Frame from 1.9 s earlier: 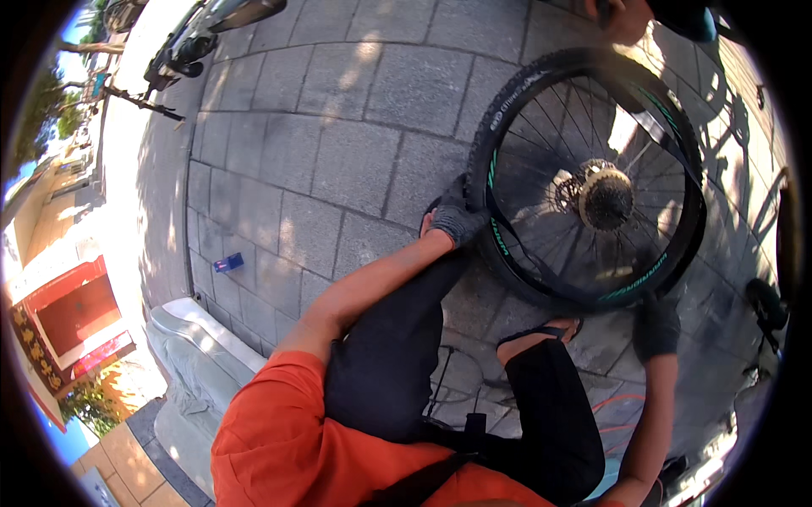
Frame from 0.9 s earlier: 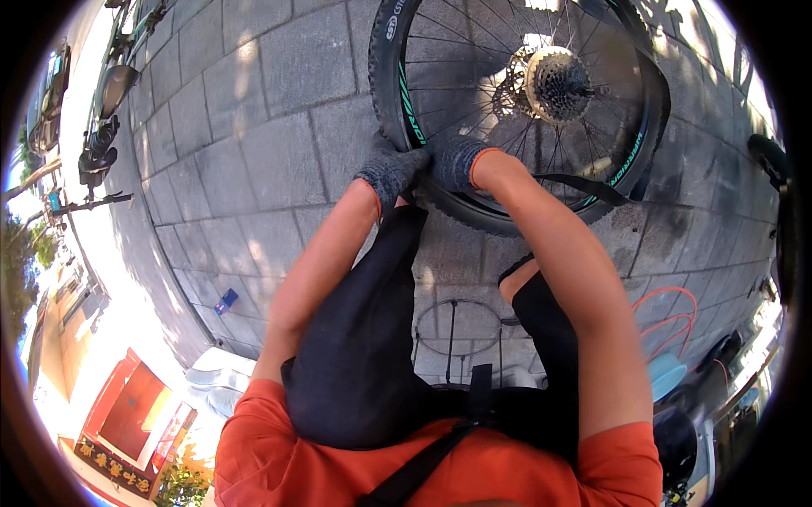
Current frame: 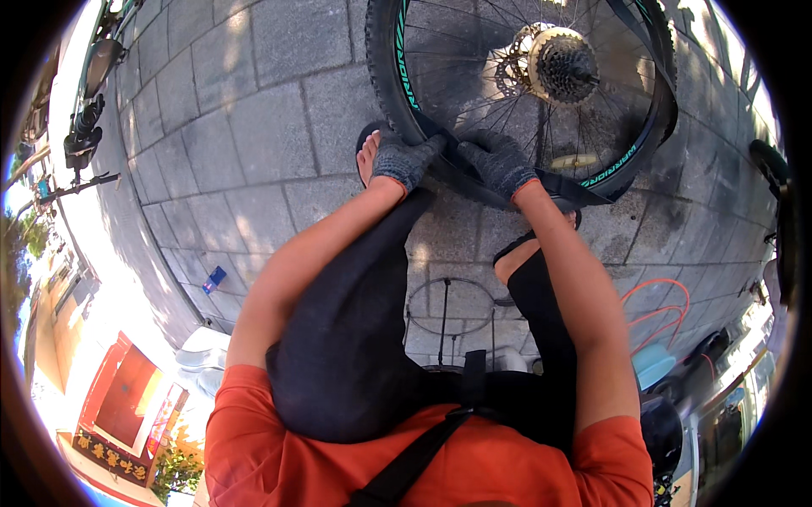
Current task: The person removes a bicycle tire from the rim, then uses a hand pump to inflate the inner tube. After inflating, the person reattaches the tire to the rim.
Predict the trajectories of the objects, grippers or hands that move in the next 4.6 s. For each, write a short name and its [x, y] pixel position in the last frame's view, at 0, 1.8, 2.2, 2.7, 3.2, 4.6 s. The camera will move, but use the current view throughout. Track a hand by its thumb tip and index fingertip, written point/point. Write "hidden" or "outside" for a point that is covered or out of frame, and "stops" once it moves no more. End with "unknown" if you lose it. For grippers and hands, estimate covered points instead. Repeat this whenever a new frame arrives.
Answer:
black rubber inner tube: [568, 191] [596, 199] [602, 195] [606, 191] [603, 191] [577, 183]
left hand: [436, 139]/[416, 133] [429, 145]/[401, 118] [432, 120]/[393, 98] [422, 121]/[391, 98] [417, 110]/[395, 91] [424, 136]/[414, 136]
right hand: [464, 148]/[464, 138] [482, 149]/[480, 138] [465, 138]/[463, 127] [457, 136]/[448, 125] [436, 149]/[435, 138] [446, 177]/[437, 152]

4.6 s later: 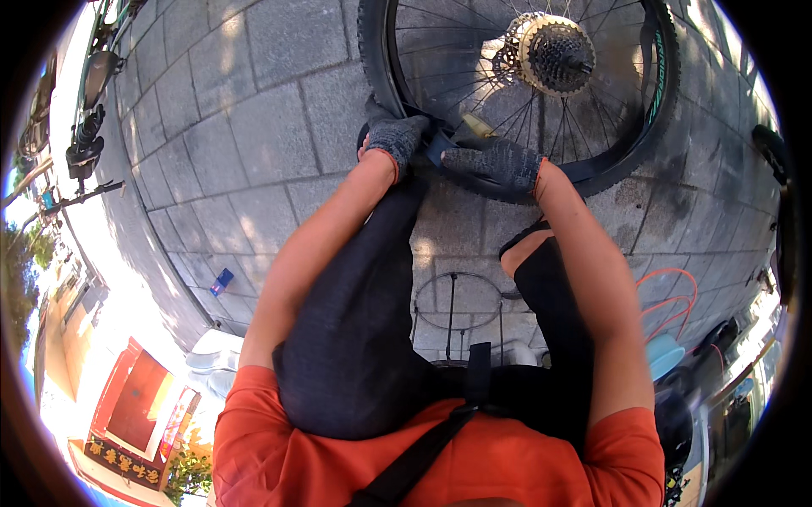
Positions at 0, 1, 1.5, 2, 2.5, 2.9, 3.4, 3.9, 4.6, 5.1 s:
black rubber inner tube: [579, 171] [581, 182] [575, 182] [577, 183] [571, 188] [565, 188] [578, 180] [577, 180] [479, 183] [469, 161]
left hand: [424, 130]/[413, 130] [422, 135]/[402, 116] [407, 97]/[376, 70] [412, 102]/[372, 69] [441, 155]/[407, 139] [442, 133]/[418, 127] [434, 142]/[432, 143] [430, 140]/[428, 133] [408, 129]/[399, 122] [377, 69]/[365, 61]
right hand: [444, 169]/[435, 145] [433, 156]/[443, 150] [483, 187]/[488, 168] [465, 164]/[464, 140] [457, 136]/[454, 122] [463, 147]/[462, 134] [436, 161]/[436, 149] [437, 155]/[424, 138] [502, 190]/[499, 177] [636, 164]/[633, 136]

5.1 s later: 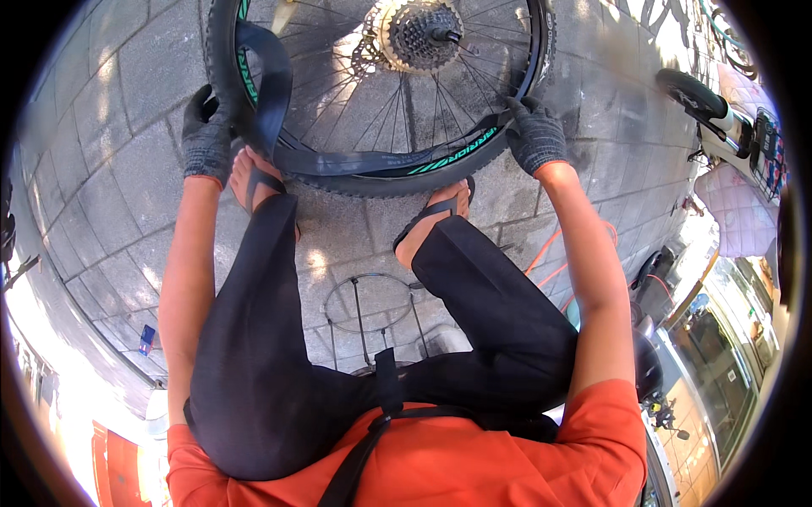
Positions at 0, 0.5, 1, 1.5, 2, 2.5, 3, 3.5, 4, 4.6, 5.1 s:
bicycle wheel with black knobby tire: [388, 41] [385, 54] [392, 53] [389, 70] [388, 57] [387, 54] [378, 59] [384, 55] [374, 47] [375, 42] [382, 45]
black rubber inner tube: [332, 164] [317, 133] [294, 138] [342, 155] [315, 149] [337, 160] [307, 157] [280, 111] [273, 106] [281, 2] [304, 17]
left hand: [228, 91]/[219, 85] [243, 94]/[227, 91] [277, 119]/[254, 109] [278, 127]/[255, 120] [283, 126]/[260, 118] [280, 127]/[258, 119] [279, 130]/[262, 121] [283, 134]/[270, 120] [279, 129]/[261, 114] [278, 132]/[253, 114] [292, 149]/[266, 144]
right hand: [519, 126]/[512, 99] [429, 166]/[430, 157] [388, 168]/[396, 160] [397, 170]/[404, 159] [401, 181]/[399, 166] [394, 178]/[398, 166] [373, 182]/[371, 169] [363, 174]/[371, 169] [319, 156]/[317, 146] [273, 113]/[283, 106] [284, 148]/[264, 142]

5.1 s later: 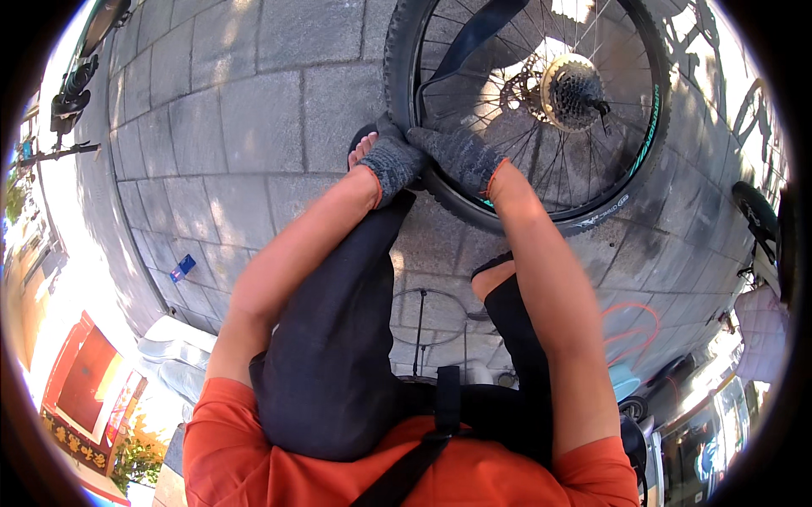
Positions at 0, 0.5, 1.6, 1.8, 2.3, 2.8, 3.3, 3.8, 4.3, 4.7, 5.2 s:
black rubber inner tube: [475, 35] [459, 51] [431, 62] [427, 56] [410, 63] hidden hidden hidden hidden hidden hidden
left hand: [420, 150]/[391, 135] [443, 168]/[392, 136] [415, 121]/[385, 91] [411, 126]/[385, 95] [411, 136]/[390, 108] [420, 135]/[386, 107] [417, 127]/[414, 129] [422, 142]/[428, 139] [426, 158]/[419, 143] [419, 153]/[414, 144] [417, 142]/[415, 138]
right hand: [426, 149]/[406, 134] [427, 141]/[435, 139] [409, 139]/[412, 132] [421, 122]/[420, 119] [400, 97]/[399, 92] [405, 70]/[405, 70] [479, 242]/[461, 249] [517, 211]/[511, 204] [531, 225]/[537, 222] [539, 237]/[552, 241] [558, 228]/[556, 221]

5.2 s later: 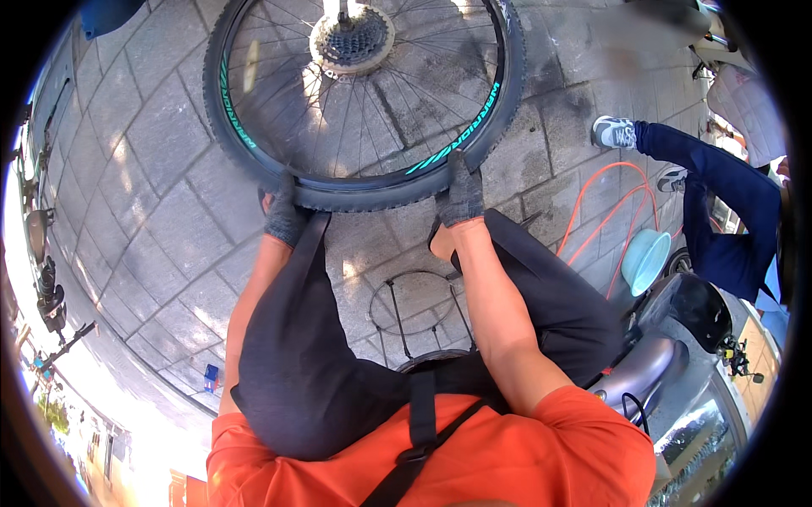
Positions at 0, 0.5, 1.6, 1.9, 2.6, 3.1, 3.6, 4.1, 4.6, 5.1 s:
bicycle wheel with black knobby tire: [360, 58] [359, 56] [362, 59] [361, 58] [361, 57] [402, 54] [649, 38] [510, 217] [466, 175] [514, 266]
left hand: [289, 171]/[291, 168] [288, 170]/[283, 167] [243, 135]/[253, 146] [241, 135]/[251, 144] [223, 115]/[237, 125] [214, 110]/[239, 115] unknown
right hand: [455, 152]/[457, 147] [490, 112]/[493, 120] [523, 60]/[510, 67] [512, 41]/[507, 55] [492, 2]/[492, 20] [593, 28]/[580, 32] [729, 227]/[751, 193] [639, 254]/[690, 181] [624, 170]/[668, 119] [628, 245]/[701, 181]

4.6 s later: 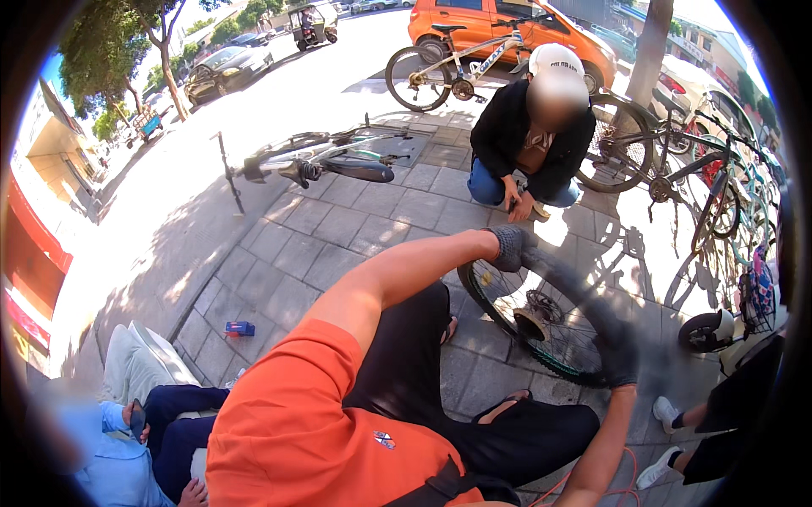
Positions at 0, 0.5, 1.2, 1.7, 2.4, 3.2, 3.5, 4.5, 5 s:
bicycle wheel with black knobby tire: [548, 309] [551, 320] [554, 323] [555, 326] [563, 332] [568, 329] [578, 327] [571, 329] [589, 344]
left hand: [516, 265]/[527, 257] [534, 284]/[543, 276] [554, 291]/[557, 272] [556, 303]/[562, 275] [572, 324]/[572, 301] [583, 316]/[590, 291] [570, 298]/[573, 267] [584, 324]/[579, 302] [604, 332]/[595, 305]
right hand: [596, 344]/[617, 324] [584, 333]/[607, 310] [596, 336]/[619, 315] [605, 352]/[629, 334] [608, 366]/[631, 347] [600, 332]/[618, 322] [609, 332]/[629, 328] [596, 338]/[612, 328] [610, 337]/[622, 329]

